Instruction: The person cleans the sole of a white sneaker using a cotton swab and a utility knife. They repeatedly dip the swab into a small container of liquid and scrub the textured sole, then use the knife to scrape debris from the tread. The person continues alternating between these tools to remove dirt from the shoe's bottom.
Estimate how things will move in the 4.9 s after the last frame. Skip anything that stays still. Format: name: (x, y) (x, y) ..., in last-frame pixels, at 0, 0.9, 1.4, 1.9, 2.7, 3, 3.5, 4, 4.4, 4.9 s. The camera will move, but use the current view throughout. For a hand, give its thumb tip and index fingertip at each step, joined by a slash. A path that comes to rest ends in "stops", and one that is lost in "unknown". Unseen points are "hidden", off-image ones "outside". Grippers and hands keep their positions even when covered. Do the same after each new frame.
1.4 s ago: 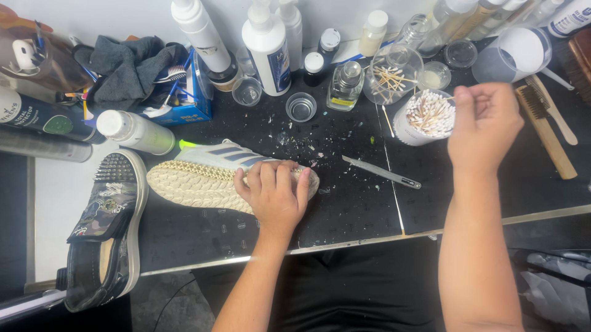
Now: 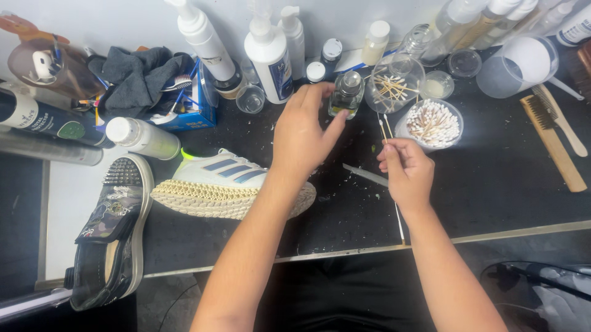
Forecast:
wooden cotton swab: (384, 135) (367, 149) (369, 149) (369, 148) (361, 160) (368, 151) stops
left hand: (344, 114)/(330, 91) (357, 93)/(345, 73) (358, 94)/(345, 76) stops
right hand: (386, 147)/(383, 144) (373, 159)/(377, 155) (375, 158)/(378, 156) (376, 158)/(379, 156) (370, 165)/(373, 162) (374, 160)/(378, 159) stops

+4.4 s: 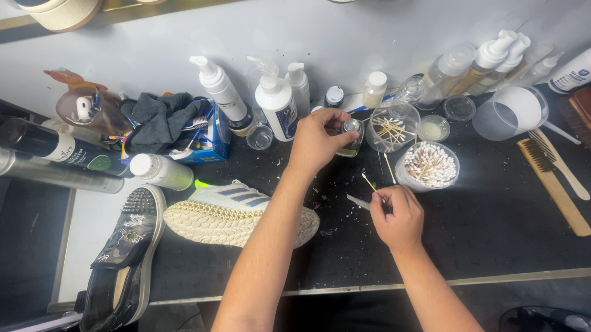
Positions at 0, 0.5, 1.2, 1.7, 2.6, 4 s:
white sneaker with blue stripes and cream lattice sole: (236, 217) (236, 217) (236, 217) (231, 228) (228, 225) (223, 225)
wooden cotton swab: (370, 184) (371, 183) (370, 175) (365, 129) (340, 200) (323, 206)
left hand: (356, 136)/(346, 119) (356, 136)/(346, 120) (285, 186)/(283, 182) (256, 240)/(251, 249) (271, 224)/(262, 233) (270, 226)/(266, 225)
right hand: (376, 194)/(380, 196) (376, 194)/(380, 197) (377, 186)/(380, 184) (371, 137)/(373, 132) (349, 201)/(346, 198) (338, 204)/(332, 200)

